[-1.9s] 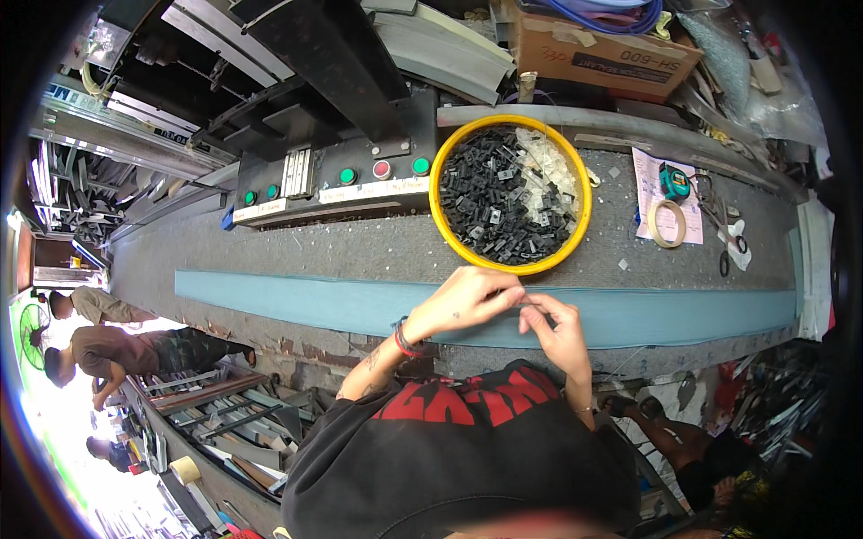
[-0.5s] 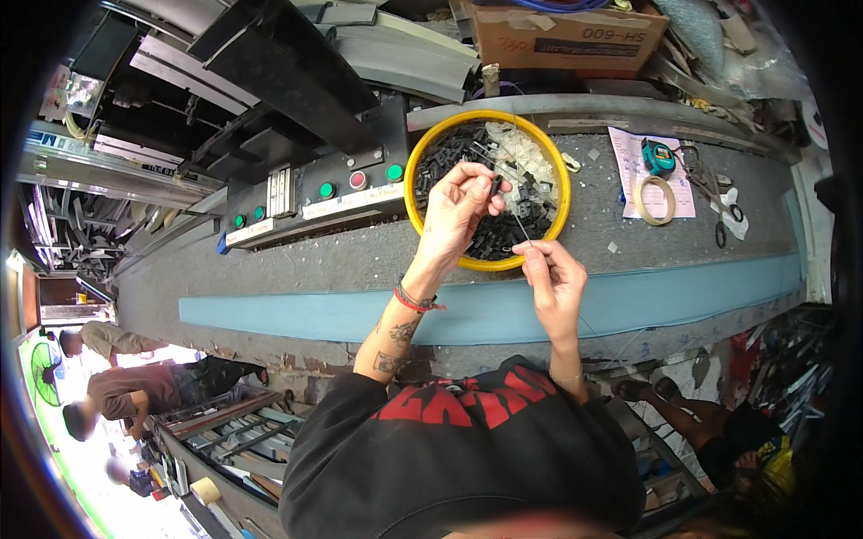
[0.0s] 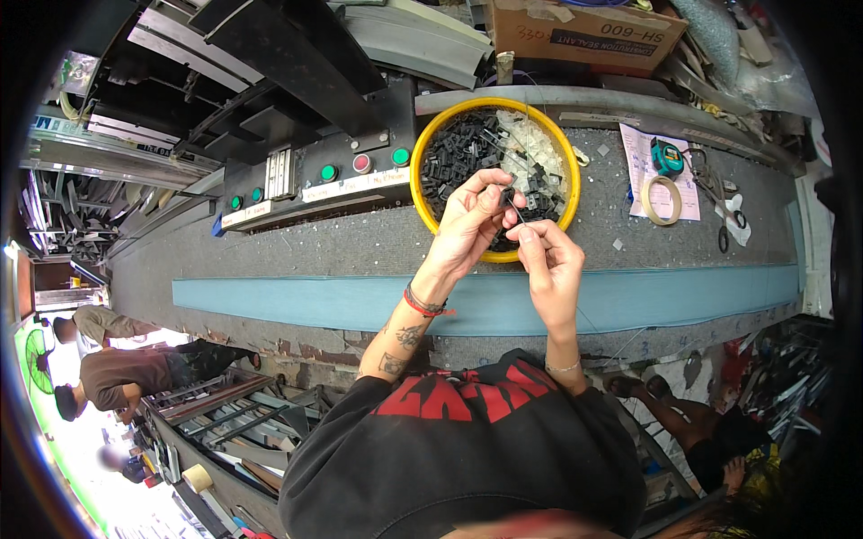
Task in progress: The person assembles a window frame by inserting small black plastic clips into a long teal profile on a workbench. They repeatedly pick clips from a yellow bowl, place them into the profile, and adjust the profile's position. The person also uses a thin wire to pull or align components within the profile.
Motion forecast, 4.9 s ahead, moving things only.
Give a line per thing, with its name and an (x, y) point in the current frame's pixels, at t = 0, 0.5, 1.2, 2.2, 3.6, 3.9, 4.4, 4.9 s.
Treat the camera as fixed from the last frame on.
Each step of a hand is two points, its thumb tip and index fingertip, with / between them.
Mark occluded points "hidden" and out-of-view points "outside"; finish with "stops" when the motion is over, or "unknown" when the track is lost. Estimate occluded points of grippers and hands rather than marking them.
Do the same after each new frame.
thin wire: (519, 217) (518, 224) (534, 242) hidden (200, 306) stops
left hand: (490, 186)/(506, 177) (496, 202)/(508, 195) (535, 153)/(535, 145) (452, 171)/(460, 168) (184, 309)/(170, 298) (202, 300)/(189, 268) (202, 300)/(194, 270) (197, 314)/(197, 310)
right hand: (521, 232)/(511, 236) (516, 228)/(506, 233) (536, 245)/(532, 240) (511, 276)/(508, 272) (203, 316)/(207, 317) stops

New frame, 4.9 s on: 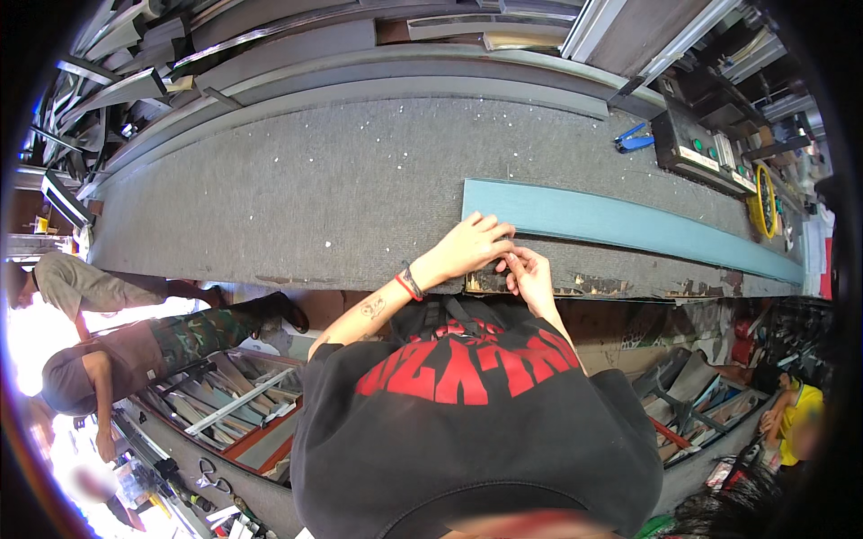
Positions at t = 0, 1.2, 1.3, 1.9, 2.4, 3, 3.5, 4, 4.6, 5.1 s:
thin wire: (511, 247) (527, 106) (528, 111) (533, 142) (537, 169) (655, 209) hidden hidden hidden (568, 177)
left hand: (500, 255)/(509, 247) (502, 179)/(493, 178) (510, 178)/(502, 177) (547, 165)/(544, 173) (530, 172)/(525, 173) (536, 183)/(527, 185) (523, 174)/(513, 178) (513, 173)/(502, 181) (522, 181)/(512, 187) (560, 172)/(552, 170)
right hand: (508, 254)/(500, 253) (562, 65)/(567, 68) (633, 82)/(630, 87) (751, 199)/(743, 197) (555, 169)/(540, 175) (735, 232)/(726, 232) (765, 245)/(767, 250) (787, 211)/(787, 211) (774, 200)/(779, 208) (602, 193)/(581, 190)

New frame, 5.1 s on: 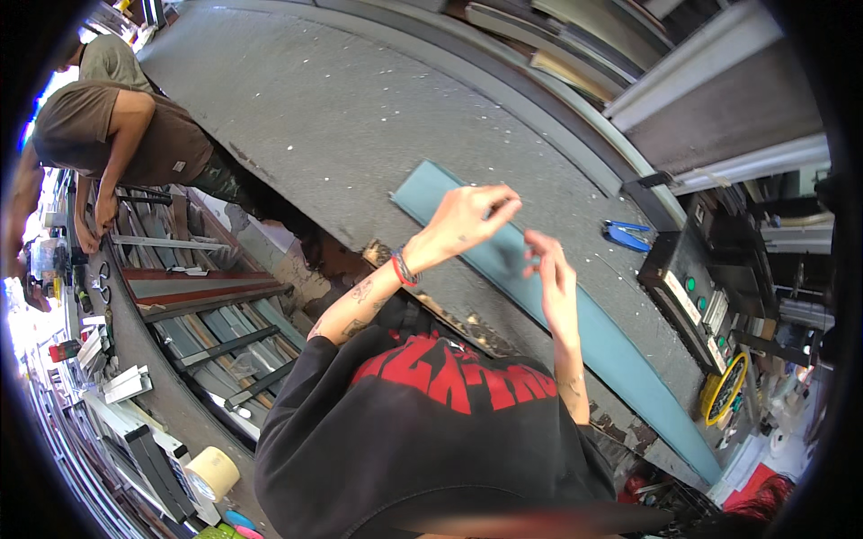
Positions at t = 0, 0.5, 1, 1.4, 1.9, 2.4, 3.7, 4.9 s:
thin wire: (522, 216) (520, 150) (479, 152) (447, 155) (458, 139) (446, 113) (454, 133) (452, 131)
left hand: (515, 206)/(512, 201) (464, 208)/(474, 199) unknown
right hand: (544, 251)/(528, 237) (529, 152)/(519, 147) (482, 163)/(476, 158) (461, 161)/(455, 153) (473, 135)/(464, 137) (460, 116)/(450, 115) (461, 139)/(447, 156) (460, 139)/(444, 155)

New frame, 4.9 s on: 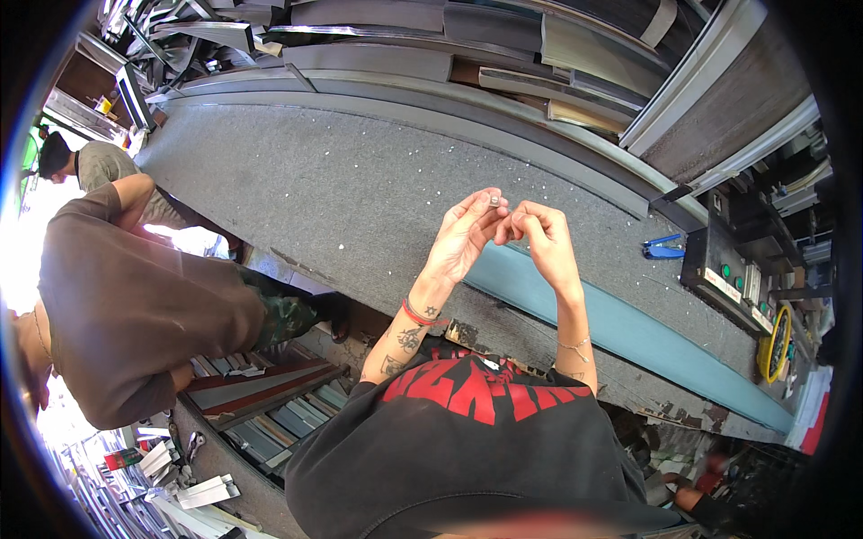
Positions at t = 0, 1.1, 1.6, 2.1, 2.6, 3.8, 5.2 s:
thin wire: (510, 210) (507, 207) (499, 199) (512, 205) (520, 218) (542, 221) (536, 199)
small metal washer: (495, 201) (495, 201) (495, 200) hidden hidden (528, 247) hidden
left hand: (480, 196)/(494, 193) (481, 194)/(496, 190) (491, 202)/(495, 201) (508, 210)/(511, 198) (523, 187)/(527, 185) (524, 210)/(536, 206) (533, 204)/(528, 194)
right hand: (519, 217)/(507, 234) (515, 212)/(506, 230) (510, 193)/(499, 207) (517, 205)/(517, 206) (537, 198)/(534, 190) (548, 200)/(541, 201) (538, 200)/(543, 195)

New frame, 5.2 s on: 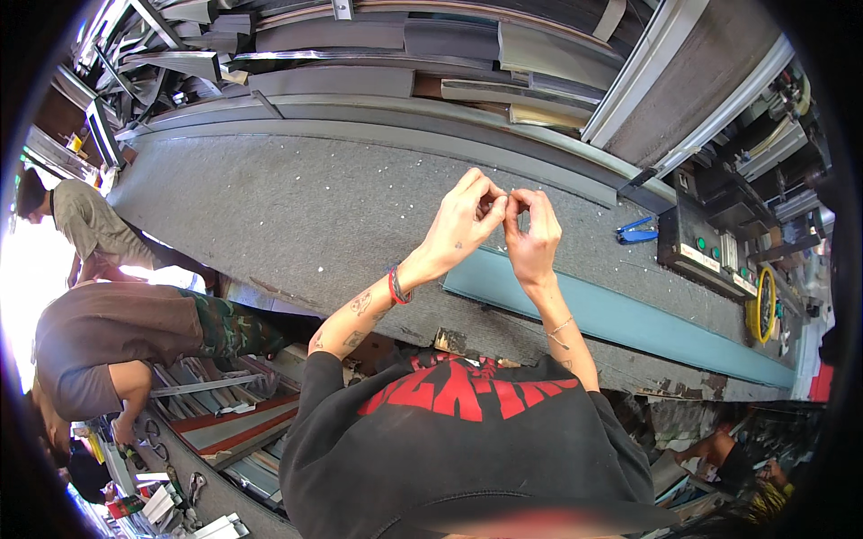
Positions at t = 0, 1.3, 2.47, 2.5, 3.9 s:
thin wire: (508, 198) (504, 206) (499, 216) (499, 217) (465, 227)
left hand: (506, 203)/(499, 195) (500, 203)/(505, 201) (496, 224)/(496, 222) (496, 226)/(495, 224) (455, 219)/(453, 210)
right hand: (510, 199)/(514, 193) (511, 207)/(509, 202) (499, 226)/(504, 200) (497, 228)/(503, 201) (475, 238)/(476, 225)

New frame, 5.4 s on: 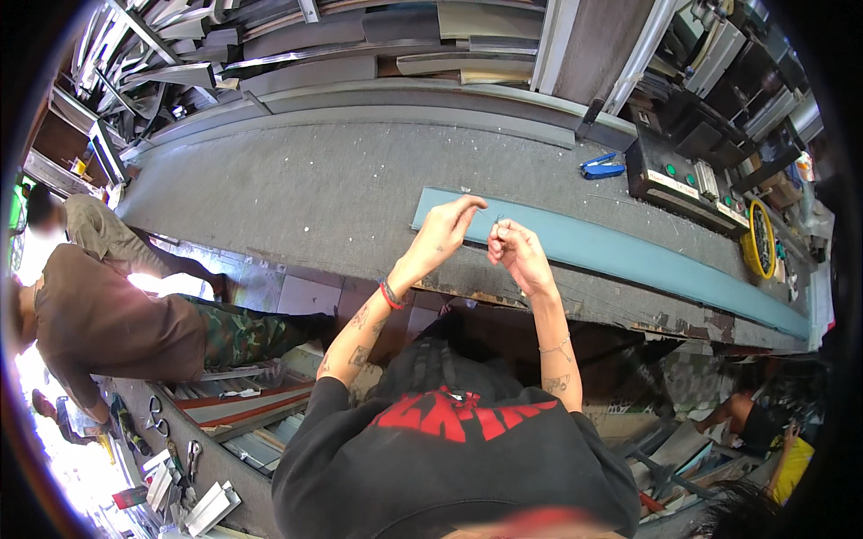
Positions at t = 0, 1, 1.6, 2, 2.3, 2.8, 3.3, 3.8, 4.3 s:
thin wire: (491, 213) (502, 235) (489, 212) (459, 196) (428, 184) (483, 278) (459, 262) (452, 254) (455, 254)
left hand: (473, 212)/(478, 207) (505, 231)/(497, 228) (494, 200)/(480, 209) (430, 163)/(454, 163) (429, 158)/(432, 146) (450, 272)/(452, 270) (441, 271)/(455, 253) (430, 254)/(449, 242) (439, 253)/(454, 243)
right hand: (500, 226)/(496, 237) (502, 241)/(500, 245) (493, 229)/(491, 229) (461, 251)/(469, 242) (471, 258)/(481, 253) (537, 288)/(534, 304) (457, 256)/(449, 259) stops

